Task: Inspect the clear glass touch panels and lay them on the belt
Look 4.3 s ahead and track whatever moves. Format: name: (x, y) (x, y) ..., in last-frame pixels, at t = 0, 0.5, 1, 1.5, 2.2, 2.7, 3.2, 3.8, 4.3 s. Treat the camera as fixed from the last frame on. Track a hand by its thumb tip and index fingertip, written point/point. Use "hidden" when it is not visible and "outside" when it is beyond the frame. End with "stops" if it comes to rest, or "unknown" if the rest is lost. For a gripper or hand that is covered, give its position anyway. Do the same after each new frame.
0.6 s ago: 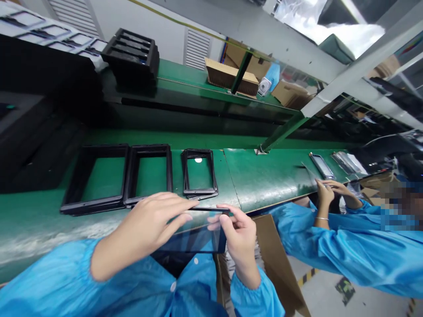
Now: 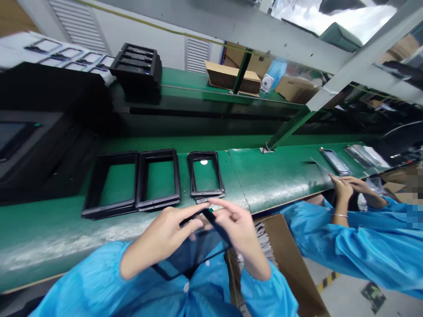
black-framed glass touch panel: (192, 242) (193, 239) (197, 242) (196, 226) (143, 200) outside outside stops
left hand: (201, 220)/(211, 207) (187, 209)/(190, 197) (192, 229)/(201, 202) (172, 207)/(172, 193) (116, 177)/(112, 141) outside outside (128, 185)/(138, 168) (147, 207)/(169, 196)
right hand: (215, 214)/(208, 204) (227, 200)/(215, 215) (208, 209)/(202, 217) (230, 208)/(228, 203) (225, 195)/(227, 179) unknown

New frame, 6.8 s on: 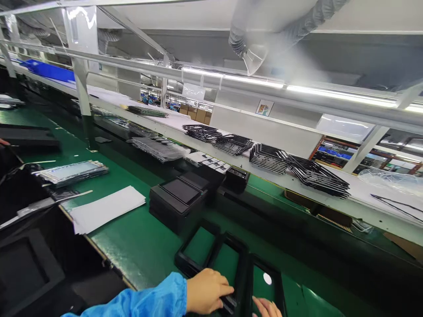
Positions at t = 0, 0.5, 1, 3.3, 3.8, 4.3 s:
stack of glass panels: (147, 111) (147, 111) (147, 111) (287, 279) outside outside
left hand: (223, 311)/(234, 295) (178, 159)/(184, 158) (131, 112)/(128, 112) unknown

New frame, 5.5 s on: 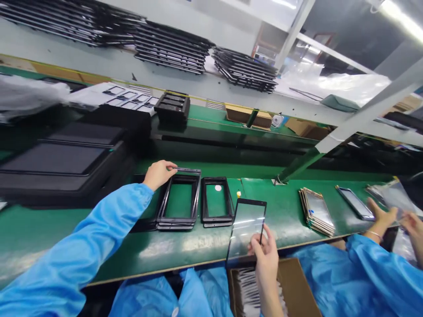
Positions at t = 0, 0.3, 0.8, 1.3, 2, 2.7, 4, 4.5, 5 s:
clear glass touch panel: (247, 232) (227, 233) (215, 247) (214, 249) (215, 240) (214, 242) (211, 250) (201, 240) (200, 242)
black plastic bezel frame: (180, 195) (182, 195) (205, 207) (209, 214) (210, 230) (211, 232) (213, 238) (206, 229) (205, 231)
left hand: (175, 171)/(176, 168) (178, 169)/(178, 166) (189, 200)/(193, 188) (193, 205)/(197, 193) (195, 207)/(198, 195) (196, 208)/(198, 195) (203, 235)/(212, 212) (193, 216)/(184, 206) (192, 217)/(191, 195)
right hand: (254, 236)/(263, 225) (234, 230)/(241, 217) (224, 235)/(231, 216) (223, 238)/(231, 217) (223, 239)/(234, 219) (223, 240)/(234, 220) (217, 222)/(216, 217) (246, 217)/(237, 229) (236, 224)/(233, 220)

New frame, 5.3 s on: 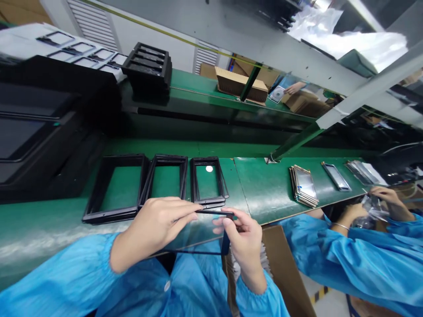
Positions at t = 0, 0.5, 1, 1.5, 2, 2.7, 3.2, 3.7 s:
clear glass touch panel: (195, 232) (192, 239) (201, 237) (200, 217) (191, 238) outside outside outside
black plastic bezel frame: (195, 232) (192, 239) (201, 237) (200, 217) (191, 238) outside outside outside
left hand: (196, 212)/(205, 208) (191, 204)/(197, 195) (195, 222)/(200, 190) (176, 199)/(173, 190) (193, 213)/(199, 208) outside outside unknown
right hand: (223, 214)/(220, 210) (231, 203)/(215, 206) (208, 210)/(198, 223) (242, 207)/(234, 200) (226, 213)/(226, 208) (190, 213)/(187, 204) (192, 227)/(185, 226) (193, 225)/(182, 224)

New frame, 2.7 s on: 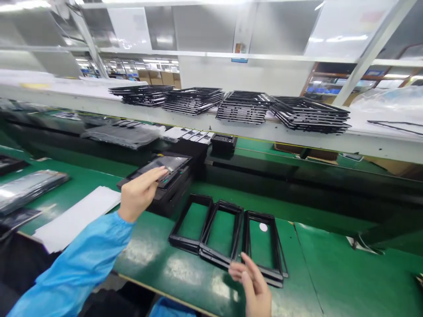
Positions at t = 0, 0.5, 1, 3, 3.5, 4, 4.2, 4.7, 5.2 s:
clear glass touch panel: (159, 170) (154, 177) (168, 178) stops
black plastic bezel frame: (159, 170) (154, 177) (168, 178) stops
black plastic bezel frame: (222, 232) (222, 232) (222, 232) hidden hidden (236, 215) (238, 214) (239, 228) (257, 274)
clear glass touch panel: hidden hidden hidden hidden hidden (331, 283) (331, 283) outside outside
left hand: (157, 182)/(165, 174) (151, 192)/(161, 185) unknown
right hand: (246, 270)/(242, 257) (245, 290)/(237, 284) (246, 288)/(235, 280) (237, 283)/(231, 270) (238, 283)/(232, 273) (246, 285)/(240, 282) (299, 281)/(297, 263) outside outside/(330, 314)

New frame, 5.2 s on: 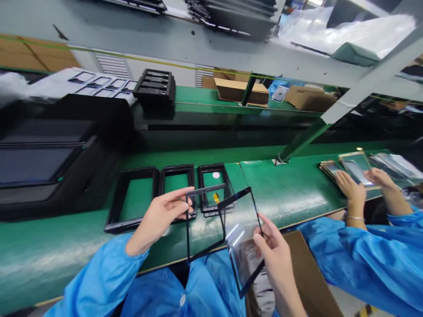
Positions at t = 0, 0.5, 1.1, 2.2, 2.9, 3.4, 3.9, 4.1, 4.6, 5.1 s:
black plastic bezel frame: (206, 221) (205, 215) (203, 218) (208, 229) (203, 246) (202, 241) (199, 234) (198, 236) (199, 240) (199, 244)
clear glass touch panel: (243, 240) (221, 238) (219, 236) (207, 230) (201, 246) (200, 241) (198, 234) (197, 235) (197, 239) (196, 243)
left hand: (192, 202)/(194, 189) (186, 207)/(190, 193) (185, 210)/(188, 194) (185, 206)/(187, 189) (185, 222)/(188, 206) (192, 221)/(198, 201) (179, 218)/(170, 205) (178, 219)/(170, 207) (187, 221)/(191, 205) (195, 224)/(201, 215)
right hand: (257, 233)/(260, 215) (235, 229)/(237, 211) (232, 229)/(236, 210) (222, 231)/(231, 211) (228, 208)/(224, 205) (224, 216)/(216, 215) (240, 209)/(232, 215) (241, 211)/(232, 216) (233, 219)/(232, 215) (233, 221)/(231, 217)

